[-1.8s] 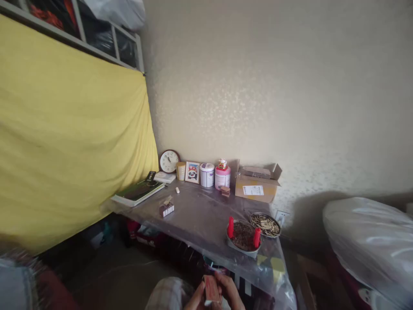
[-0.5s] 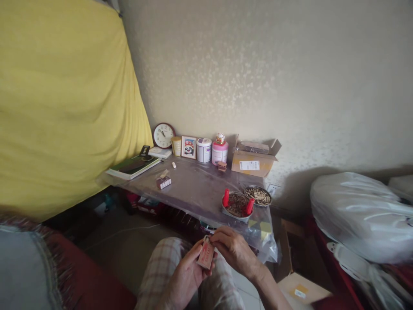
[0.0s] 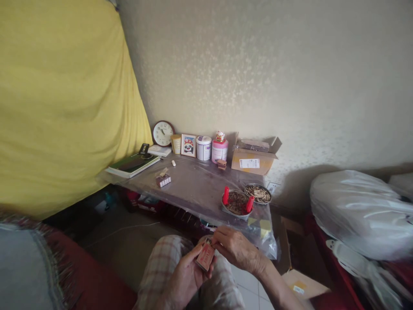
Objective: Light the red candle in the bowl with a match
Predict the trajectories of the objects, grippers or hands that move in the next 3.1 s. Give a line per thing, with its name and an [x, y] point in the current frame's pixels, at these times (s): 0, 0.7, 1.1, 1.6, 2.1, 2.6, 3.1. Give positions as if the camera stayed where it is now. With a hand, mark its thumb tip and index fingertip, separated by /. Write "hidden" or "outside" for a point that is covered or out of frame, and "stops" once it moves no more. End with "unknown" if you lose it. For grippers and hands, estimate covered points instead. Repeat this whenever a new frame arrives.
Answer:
small reddish-brown matchbox: [206, 256] [206, 258] [206, 257] [206, 256] [207, 255] [206, 243] [209, 244]
left hand: [202, 245]/[211, 248] [203, 247]/[210, 250] [203, 248]/[210, 245] [203, 248]/[211, 243] [203, 248]/[209, 241] [201, 239]/[205, 229] [204, 239]/[207, 229]
right hand: [213, 243]/[215, 248] [212, 244]/[211, 249] [213, 245]/[211, 247] [220, 238]/[215, 243] [212, 237]/[213, 241] [216, 260]/[216, 231] [216, 262]/[220, 231]

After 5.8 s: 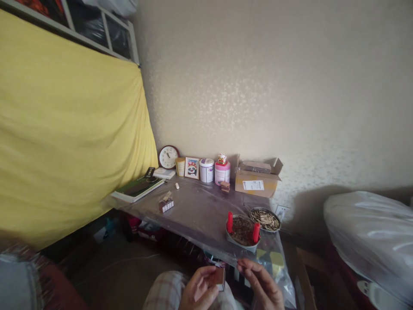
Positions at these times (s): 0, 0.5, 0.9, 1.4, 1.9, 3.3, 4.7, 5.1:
small reddish-brown matchbox: [217, 277] [218, 272] [221, 267] [225, 263] [232, 260] [233, 262] [223, 267] [222, 266]
wooden matchstick: [235, 263] [236, 263] [230, 264] [233, 262] [253, 246] [246, 257] [274, 240] [270, 235]
left hand: [216, 284]/[216, 271] [217, 278]/[218, 266] [218, 270]/[221, 262] [222, 264]/[225, 259] [229, 261]/[230, 256] [229, 261]/[231, 259] [217, 268]/[217, 266] [216, 267]/[217, 265]
right hand: [247, 274]/[242, 264] [245, 268]/[243, 261] [237, 272]/[233, 268] [240, 267]/[235, 265] [259, 254]/[255, 250] [257, 265]/[254, 263] [280, 245]/[278, 245] [276, 241]/[276, 240]

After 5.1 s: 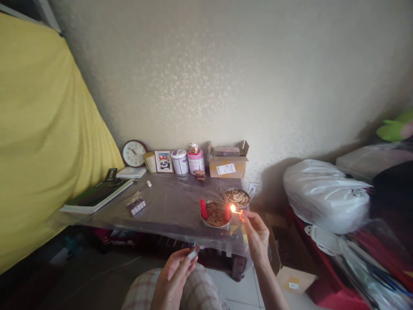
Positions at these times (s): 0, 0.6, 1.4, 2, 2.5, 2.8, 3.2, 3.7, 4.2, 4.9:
wooden matchstick: [237, 212] [233, 206] [231, 204] [231, 205] [232, 205] [233, 206] [286, 211] [262, 211] [250, 205] [244, 203]
right hand: [242, 215]/[242, 215] [240, 208]/[240, 208] [236, 206]/[236, 208] [236, 206]/[236, 208] [237, 206]/[237, 209] [239, 207]/[239, 210] [282, 203]/[279, 211] [265, 210]/[268, 212] [254, 206]/[254, 207] [247, 204]/[248, 205]

